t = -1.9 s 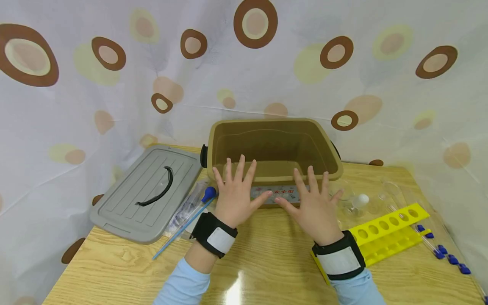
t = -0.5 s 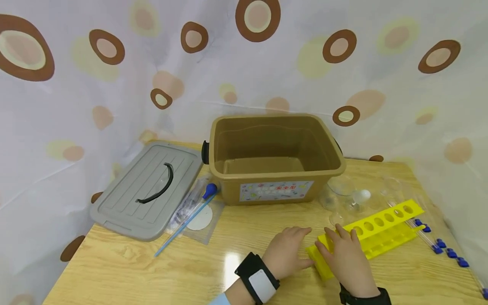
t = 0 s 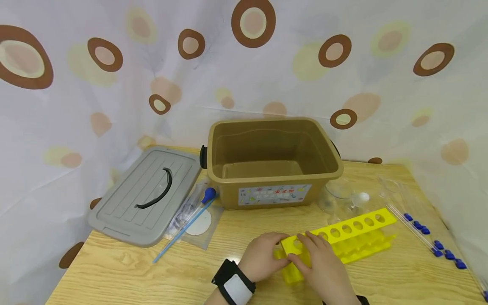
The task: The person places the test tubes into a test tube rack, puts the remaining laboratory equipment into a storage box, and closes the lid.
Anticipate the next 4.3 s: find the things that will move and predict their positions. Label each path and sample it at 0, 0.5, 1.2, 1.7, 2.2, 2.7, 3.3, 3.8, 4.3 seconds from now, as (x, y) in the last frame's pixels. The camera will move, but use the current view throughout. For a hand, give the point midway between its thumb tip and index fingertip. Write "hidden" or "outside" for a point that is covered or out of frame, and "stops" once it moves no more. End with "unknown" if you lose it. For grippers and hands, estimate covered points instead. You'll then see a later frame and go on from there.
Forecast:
yellow test tube rack: (339, 241) (312, 244) (273, 237) stops
clear test tube with blue cap: (419, 231) (419, 231) (419, 231) (419, 231) (424, 223) (432, 212) (350, 180) (241, 199) (227, 207)
left hand: (294, 244) (266, 234) (227, 218) stops
right hand: (299, 240) (366, 220) unknown

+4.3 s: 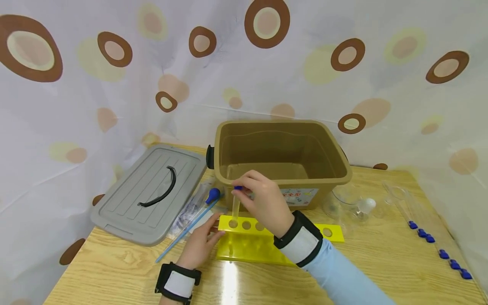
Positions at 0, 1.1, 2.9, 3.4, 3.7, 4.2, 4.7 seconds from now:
clear test tube with blue cap: (236, 209) (234, 219) stops
clear test tube with blue cap: (400, 208) (400, 208) (400, 208) (412, 206) (420, 205) (430, 203) (452, 169)
right hand: (238, 189) (237, 201) unknown

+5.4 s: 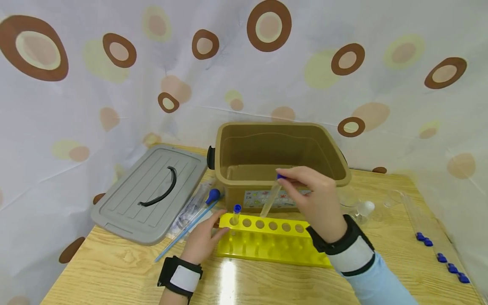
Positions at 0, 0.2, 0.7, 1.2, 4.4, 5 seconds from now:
clear test tube with blue cap: (271, 197) (257, 203) (249, 214) (248, 218) stops
clear test tube with blue cap: (409, 215) (409, 215) (409, 215) (409, 215) hidden (341, 182)
right hand: (284, 177) (266, 183) (253, 193) (252, 200) unknown

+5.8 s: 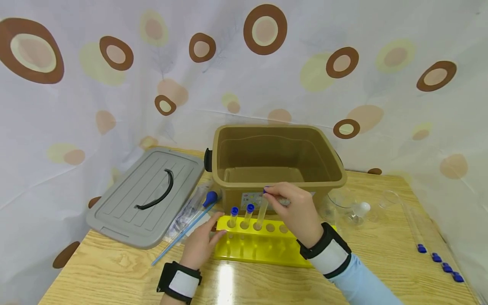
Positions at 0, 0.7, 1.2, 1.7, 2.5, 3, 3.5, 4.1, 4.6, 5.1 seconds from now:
clear test tube with blue cap: (262, 213) (259, 220) stops
clear test tube with blue cap: (412, 225) (412, 225) (412, 225) (412, 225) (412, 225) hidden hidden (430, 196) (393, 192) (304, 204)
right hand: (269, 195) (265, 199) (265, 203) (266, 206) unknown

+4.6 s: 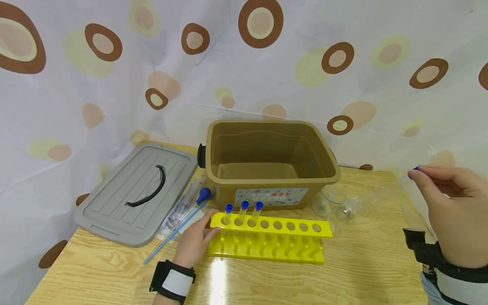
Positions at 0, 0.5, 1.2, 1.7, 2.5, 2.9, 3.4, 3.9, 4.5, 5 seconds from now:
clear test tube with blue cap: (386, 188) (298, 200) (270, 216) (268, 219) stops
clear test tube with blue cap: (411, 226) (411, 226) (411, 226) (411, 226) (411, 226) (411, 226) (411, 226) (412, 225) (432, 210) (440, 198)
right hand: (410, 165) (313, 184) (279, 201) (274, 200) (276, 205) (404, 194) unknown

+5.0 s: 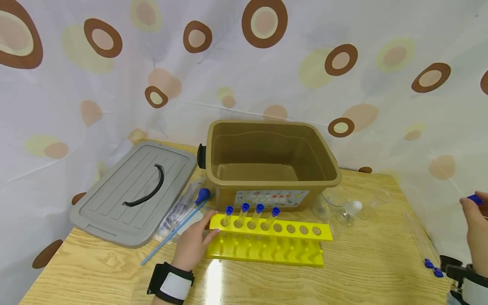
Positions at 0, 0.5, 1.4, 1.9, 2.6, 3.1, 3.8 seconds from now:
clear test tube with blue cap: (445, 205) (440, 193) (322, 201) (297, 208) (284, 217) (281, 221) (279, 225)
right hand: (467, 190) (461, 172) (338, 181) (308, 190) (295, 199) (291, 205) (288, 210)

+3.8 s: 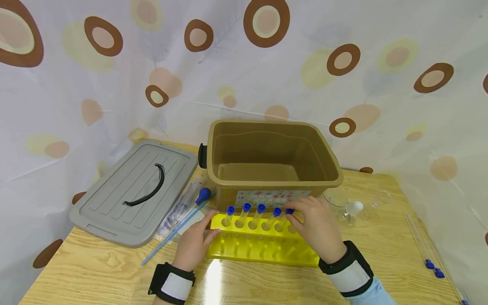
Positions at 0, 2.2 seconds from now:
clear test tube with blue cap: (417, 240) (440, 220)
right hand: (290, 210) (464, 215)

